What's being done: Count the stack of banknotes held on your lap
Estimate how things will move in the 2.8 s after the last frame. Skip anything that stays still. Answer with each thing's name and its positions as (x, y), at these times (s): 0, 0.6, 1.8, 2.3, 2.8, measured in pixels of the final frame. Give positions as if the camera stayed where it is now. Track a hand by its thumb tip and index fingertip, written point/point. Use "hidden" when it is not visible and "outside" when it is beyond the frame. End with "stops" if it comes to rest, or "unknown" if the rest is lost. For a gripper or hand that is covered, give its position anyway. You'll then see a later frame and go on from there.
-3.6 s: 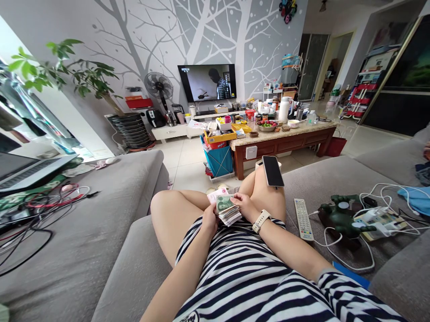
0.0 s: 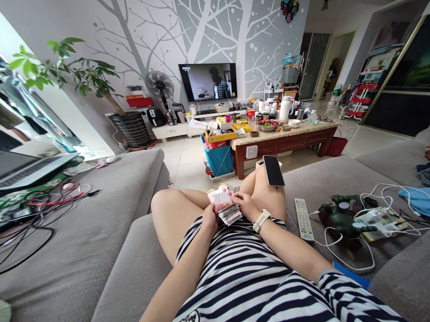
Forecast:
smartphone: (273, 171) (273, 171) (274, 170) (275, 169) (259, 185)
right hand: (232, 198)/(233, 200) (233, 197)/(233, 200) (280, 167)/(280, 174) (283, 171)/(279, 173) (266, 185)/(257, 181)

